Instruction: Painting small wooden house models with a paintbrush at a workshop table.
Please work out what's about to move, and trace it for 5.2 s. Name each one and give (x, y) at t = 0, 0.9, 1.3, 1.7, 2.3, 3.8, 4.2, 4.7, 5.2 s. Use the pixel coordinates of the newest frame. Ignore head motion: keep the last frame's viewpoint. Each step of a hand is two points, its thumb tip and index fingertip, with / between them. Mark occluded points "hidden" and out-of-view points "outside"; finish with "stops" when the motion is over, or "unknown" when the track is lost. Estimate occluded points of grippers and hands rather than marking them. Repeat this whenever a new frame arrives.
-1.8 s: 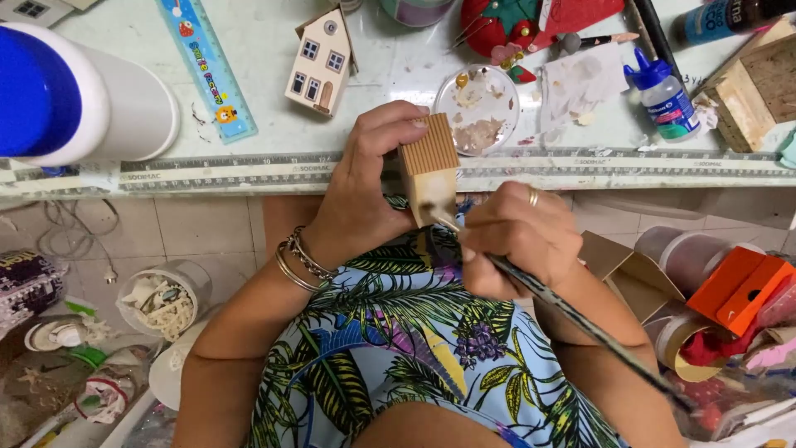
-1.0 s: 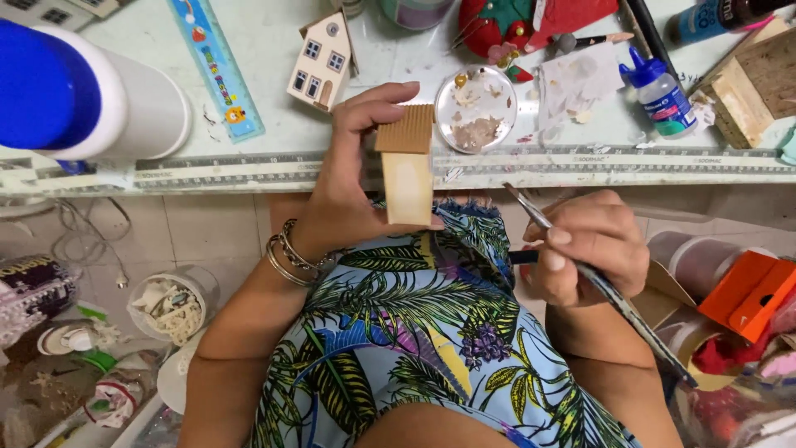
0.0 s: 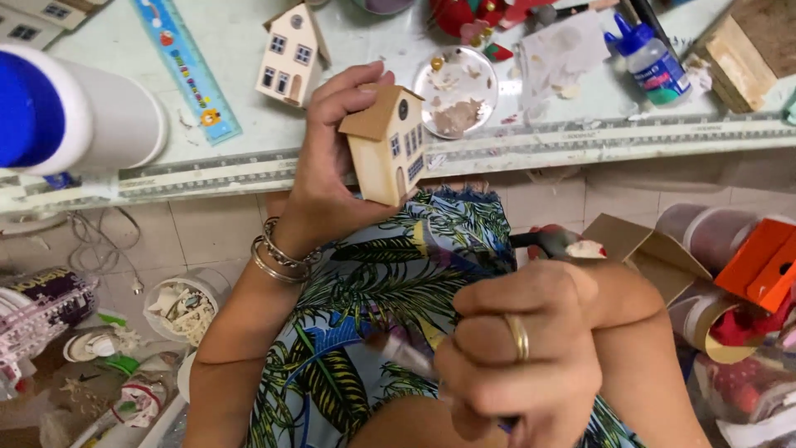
long dark paintbrush: (454, 380) (582, 352) (564, 360) (477, 438) (578, 251) (506, 242) stops
left hand: (417, 192)/(373, 97) (407, 184)/(366, 75) (397, 183)/(364, 76) (394, 186)/(361, 77) (394, 184)/(364, 87) (399, 177)/(362, 91) stops
right hand: (470, 403)/(447, 365) (522, 338)/(553, 350) (508, 374)/(473, 386) outside (457, 186)/(463, 188) (422, 178)/(431, 169) (417, 181)/(435, 170) (424, 175)/(422, 175) (424, 177)/(422, 177)

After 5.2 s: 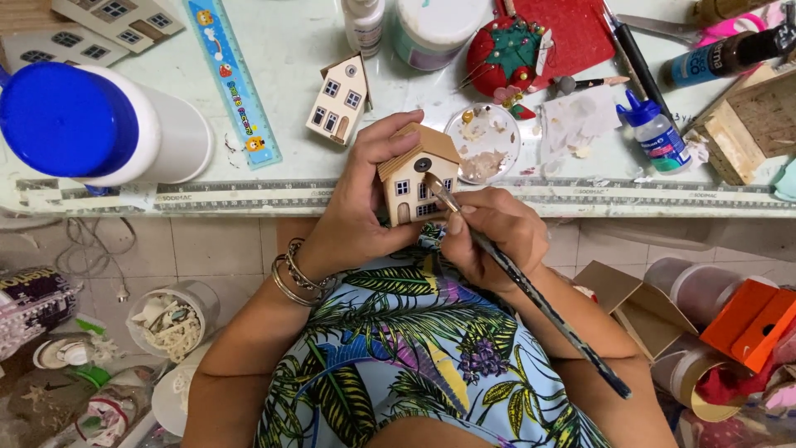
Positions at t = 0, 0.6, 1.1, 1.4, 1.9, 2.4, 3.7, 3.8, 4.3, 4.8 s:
long dark paintbrush: (527, 286) (529, 291) (552, 303) (544, 298) (584, 235) (557, 213) (511, 279) (512, 279) (520, 280) (531, 281)
left hand: (430, 215)/(415, 137) (434, 219)/(417, 138) (429, 218)/(416, 138) (428, 214)/(415, 139) (432, 210)/(416, 133) (434, 206)/(418, 133) (446, 207)/(417, 132) (442, 206)/(418, 133) (430, 201)/(417, 134) (428, 202)/(416, 134)
right hand: (456, 217)/(451, 215) (452, 226)/(472, 220) (470, 241)/(475, 238) (482, 235)/(495, 230) (544, 181)/(559, 181) (524, 160)/(530, 162) (447, 224)/(468, 218) (444, 220)/(468, 214) (456, 215)/(470, 214) (461, 213)/(472, 215)

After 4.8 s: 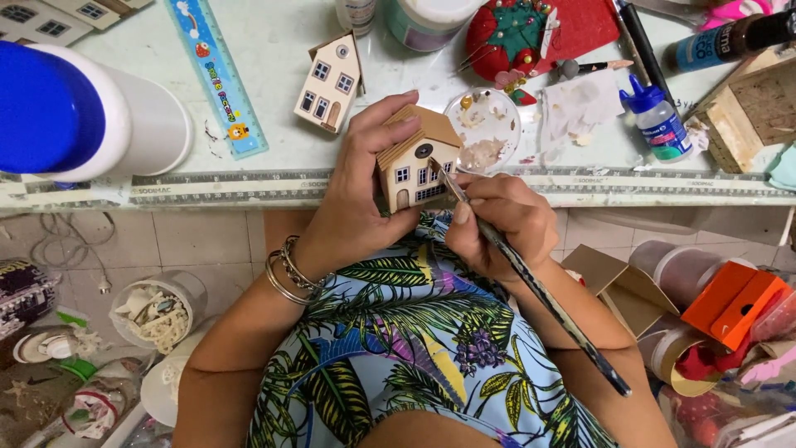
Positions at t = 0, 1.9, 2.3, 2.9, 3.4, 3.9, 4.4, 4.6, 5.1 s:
wide wooden house model with tan roof: (418, 159) hidden (235, 4) (260, 9) stops
narrow small wooden house model: (328, 82) (328, 82) (328, 82) (328, 82) (390, 161) (399, 160) stops
long dark paintbrush: (531, 277) hidden (334, 65) (524, 192) (525, 262) (503, 245) (506, 256) (489, 277) (510, 274)
left hand: (424, 195)/(413, 124) (272, 206)/(120, 202) outside (364, 220)/(282, 174) (391, 184)/(368, 148) (397, 181)/(376, 161) stops

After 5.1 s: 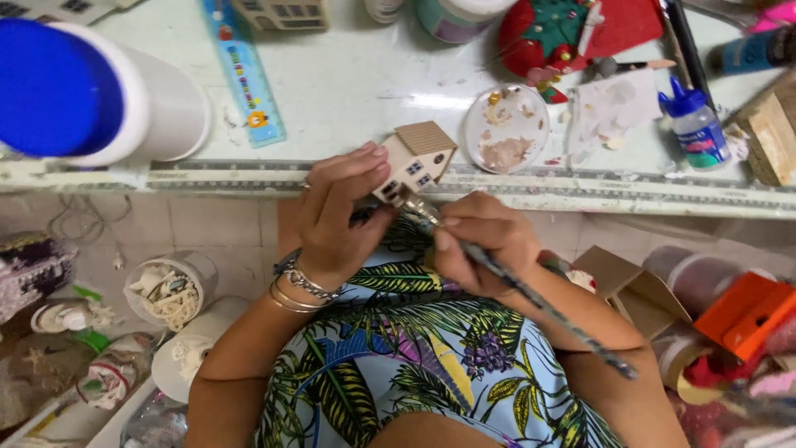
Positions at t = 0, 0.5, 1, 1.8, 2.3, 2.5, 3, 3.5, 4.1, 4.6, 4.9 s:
narrow small wooden house model: (413, 162) (405, 164) (442, 120) (443, 126) (444, 132) (438, 143) (447, 144) stops
long dark paintbrush: (519, 285) (609, 213) (574, 195) (581, 188) (589, 186) (663, 250) (545, 272) (541, 272) (537, 275) (533, 276) (513, 286)
left hand: (401, 180)/(389, 164) (413, 193)/(378, 147) (443, 159)/(416, 124) (446, 163)/(419, 127) (448, 168)/(419, 122) (438, 176)/(404, 137) (441, 175)/(411, 149) (439, 175)/(413, 152) stops
right hand: (436, 238)/(437, 239) (552, 165)/(558, 159) (525, 151)/(534, 145) (544, 142)/(550, 134) (545, 142)/(551, 134) (592, 187)/(590, 184) (483, 211)/(493, 208) (470, 211)/(489, 212) (475, 214)/(483, 219) (463, 218)/(479, 221) (446, 232)/(462, 229)

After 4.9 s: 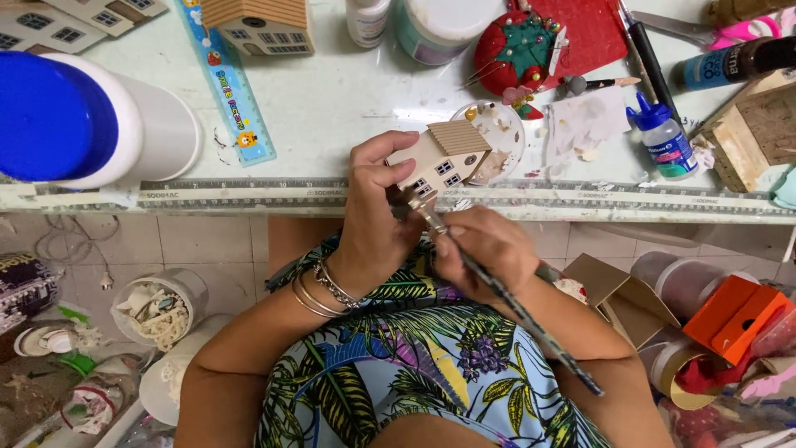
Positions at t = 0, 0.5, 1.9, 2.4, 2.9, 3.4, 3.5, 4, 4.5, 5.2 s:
narrow small wooden house model: (439, 161) (435, 173) (436, 181) (445, 187) (435, 204) (449, 205) stops
long dark paintbrush: (504, 292) (584, 276) (654, 260) (693, 199) (726, 146) (626, 203) (637, 210) (576, 196) (573, 193) (564, 196)
left hand: (428, 191)/(409, 167) (446, 196)/(415, 175) (454, 197)/(419, 164) (457, 223)/(450, 127) (452, 241)/(441, 151) (455, 242)/(462, 149) (456, 245)/(456, 148) (458, 242)/(452, 147) (450, 243)/(452, 149) (458, 242)/(453, 149)
right hand: (438, 241)/(453, 238) (503, 222)/(498, 232) (571, 184)/(585, 188) unknown

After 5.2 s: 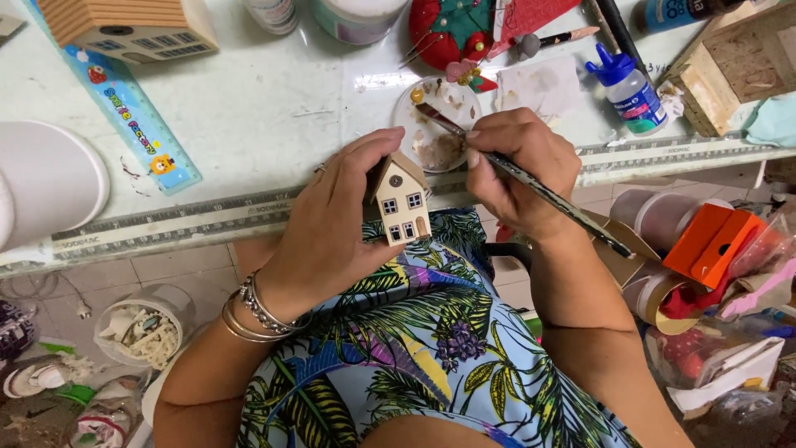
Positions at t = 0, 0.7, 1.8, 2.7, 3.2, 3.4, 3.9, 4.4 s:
long dark paintbrush: (524, 179) (530, 181) (543, 288) (546, 297) (516, 294) (523, 296) (524, 307) (540, 318)
left hand: (420, 239)/(395, 143) (419, 236)/(392, 140) (410, 216)/(393, 149) (414, 222)/(379, 145) (413, 218)/(386, 156) (412, 214)/(385, 155) (400, 217)/(387, 155) (405, 220)/(383, 158)
right hand: (473, 149)/(474, 142) (472, 156)/(476, 144) (456, 248)/(452, 243) (478, 266)/(478, 251) (449, 249)/(449, 236) (454, 248)/(470, 233) (455, 249)/(476, 239) (476, 269)/(473, 259)

